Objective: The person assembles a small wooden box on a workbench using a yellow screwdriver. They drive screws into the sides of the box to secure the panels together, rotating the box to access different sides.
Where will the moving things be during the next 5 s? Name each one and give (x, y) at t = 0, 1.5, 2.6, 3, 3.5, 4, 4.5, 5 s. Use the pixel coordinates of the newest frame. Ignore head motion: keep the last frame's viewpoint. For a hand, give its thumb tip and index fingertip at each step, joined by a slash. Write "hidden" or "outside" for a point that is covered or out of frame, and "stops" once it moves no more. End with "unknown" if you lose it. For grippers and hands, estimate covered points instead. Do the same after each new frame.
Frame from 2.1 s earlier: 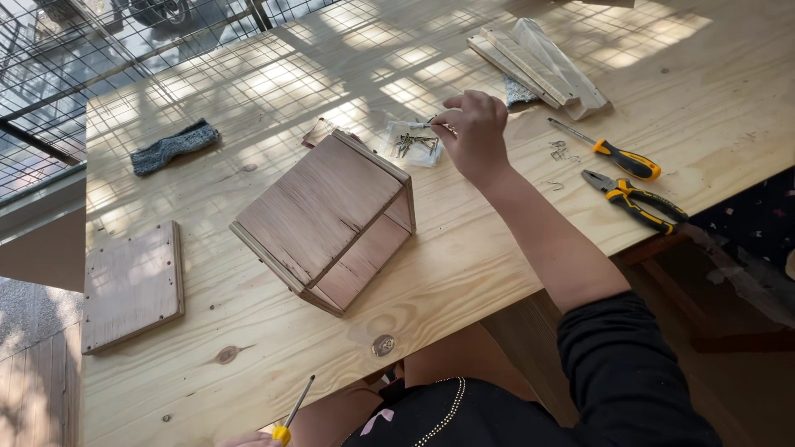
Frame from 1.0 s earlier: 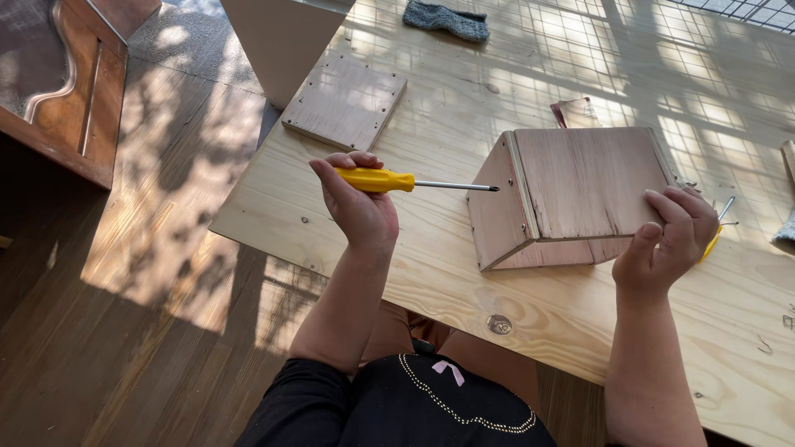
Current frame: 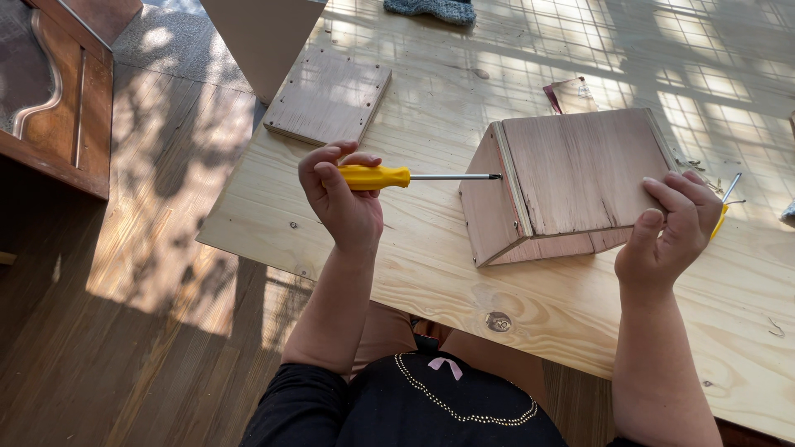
long yellow-handled screwdriver: (409, 178) (423, 167) (420, 163) (421, 156) stops
open wooden box: (565, 185) (579, 180) stops
small metal screw: (502, 176) (510, 160) (510, 157) stops
left hand: (318, 165)/(335, 156) (375, 184)/(371, 159) (366, 162)/(361, 158) (358, 164)/(355, 125) (355, 161)/(353, 132) (364, 163)/(354, 138) (360, 155)/(358, 148) (362, 156)/(359, 146)

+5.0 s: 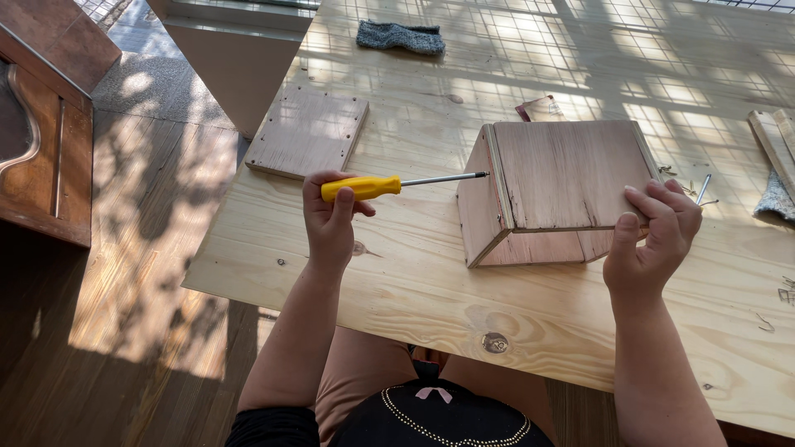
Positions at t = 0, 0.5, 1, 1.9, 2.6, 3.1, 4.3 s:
left hand: (344, 189)/(341, 178) (344, 187)/(341, 184) (346, 194)/(336, 190) (342, 190)/(320, 152) (348, 198)/(334, 193) (345, 194)/(320, 178) (339, 210)/(326, 166)

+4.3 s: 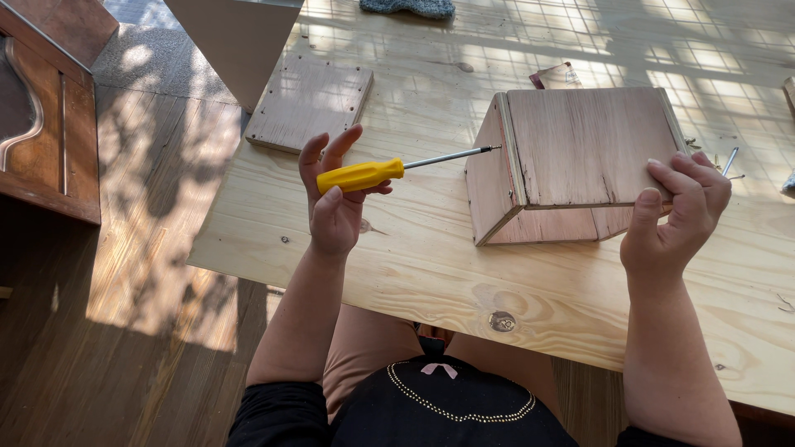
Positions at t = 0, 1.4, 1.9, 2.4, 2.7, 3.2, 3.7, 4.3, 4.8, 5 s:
long yellow-handled screwdriver: (401, 168) (411, 146) (448, 137) (420, 177) (466, 297) (472, 299) (371, 256) (402, 228) (416, 226) (413, 212)
small metal screw: (496, 148) (489, 146) (488, 146) (475, 171) (534, 309) (771, 226) hidden hidden hidden hidden
left hand: (341, 185)/(327, 138) (478, 148)/(476, 144) (479, 144)/(466, 160) (465, 179)/(458, 191) (520, 311)/(531, 303) (491, 320)/(481, 275) (314, 285)/(312, 247) (342, 234)/(354, 231) (358, 231)/(369, 229) (355, 207)/(367, 207)
right hand: (653, 190)/(652, 167) (648, 189)/(649, 168) (644, 187)/(647, 166) (644, 225)/(671, 196) (523, 300)/(527, 290) (776, 235)/(770, 233) (701, 143)/(720, 129) (641, 220)/(649, 179) stops

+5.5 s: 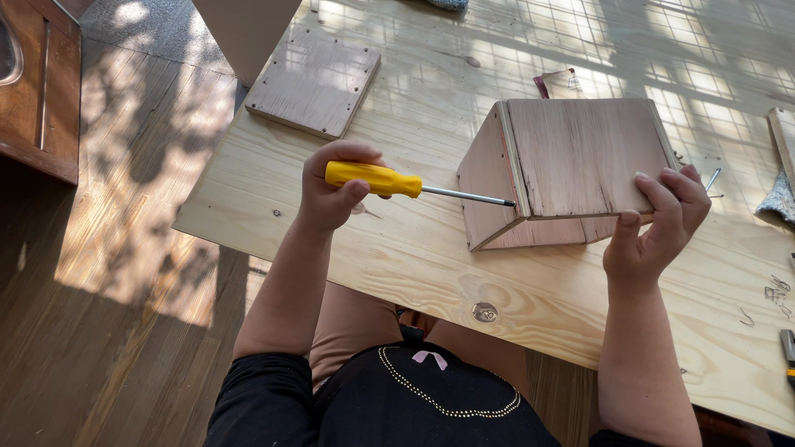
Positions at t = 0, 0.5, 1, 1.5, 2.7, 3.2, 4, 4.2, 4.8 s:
long yellow-handled screwdriver: (419, 187) (415, 186) (413, 191) (408, 185) (413, 223) (412, 221) stops
open wooden box: (566, 173) (570, 173) (576, 170) (584, 170) stops
left hand: (365, 185)/(376, 155) (350, 187)/(359, 161) (319, 185)/(346, 166) (330, 187)/(339, 153) (343, 253)/(326, 220) (339, 248)/(324, 223) (352, 237)/(316, 198) (342, 240)/(321, 211) (341, 231)/(327, 210)
right hand: (633, 215)/(641, 179) (637, 214)/(642, 180) (638, 211)/(645, 178) (536, 252)/(582, 203) (495, 225)/(544, 187) stops

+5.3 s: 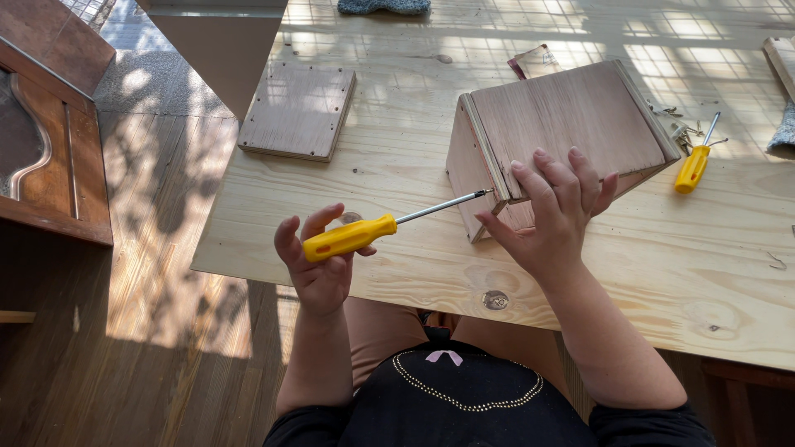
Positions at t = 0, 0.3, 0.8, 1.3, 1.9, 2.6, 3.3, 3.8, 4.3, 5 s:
long yellow-handled screwdriver: (394, 222) (393, 226) (391, 220) (391, 223) (389, 225) (388, 222) (389, 227) (387, 226) (331, 233) (349, 241)
small metal screw: (489, 191) (489, 192) (488, 191) (489, 190) (488, 191) (487, 191) (487, 192) (485, 193) (482, 189) (451, 200)
left hand: (339, 262)/(295, 224) (347, 259)/(315, 240) (331, 254)/(316, 223) (328, 260)/(316, 233) (328, 254)/(315, 236) (323, 257)/(305, 227) (329, 267)/(309, 240) (328, 256)/(309, 238) (265, 219)/(283, 210) (301, 207)/(317, 200)
right hand: (478, 210)/(515, 167) (478, 211)/(515, 168) (479, 210)/(513, 168) (480, 212)/(514, 169) (478, 211)/(515, 167) (479, 213)/(513, 168) (479, 214)/(515, 167) (481, 213)/(513, 170) (484, 229)/(516, 181) (444, 196)/(447, 185)

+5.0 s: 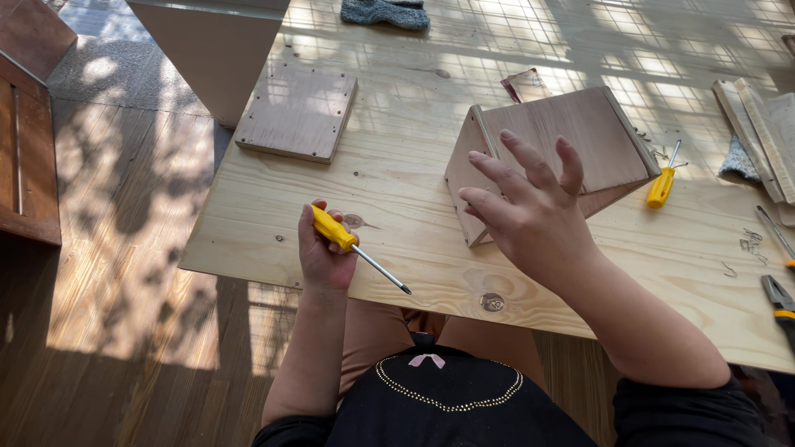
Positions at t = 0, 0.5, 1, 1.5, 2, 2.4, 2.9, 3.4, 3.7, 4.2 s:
long yellow-handled screwdriver: (353, 246) (342, 238) (344, 239) (351, 244) (356, 246) (355, 247) (360, 249) (363, 253) (362, 251) (376, 225)
open wooden box: (548, 163) (548, 163) (548, 163) (544, 164) (547, 164) (549, 157) (510, 155) (497, 147) (494, 146) (515, 154)
small metal screw: (470, 207) (686, 123) hidden hidden hidden hidden hidden hidden hidden hidden
left hand: (305, 210)/(322, 203) (306, 204)/(318, 207) (302, 207)/(318, 204) (306, 212)/(320, 210) (309, 213)/(323, 211) (308, 214)/(322, 212) (310, 215)/(323, 211) (312, 217)/(325, 212) (309, 218)/(323, 212) (307, 245)/(309, 229)
right hand: (463, 204)/(467, 193) (689, 121)/(688, 117) (696, 132)/(701, 126) (490, 254)/(495, 222) (482, 227)/(507, 255) (555, 224)/(566, 204) (483, 174)/(487, 145) (447, 157)/(455, 137) (486, 154)/(498, 122) (509, 200)/(532, 177)

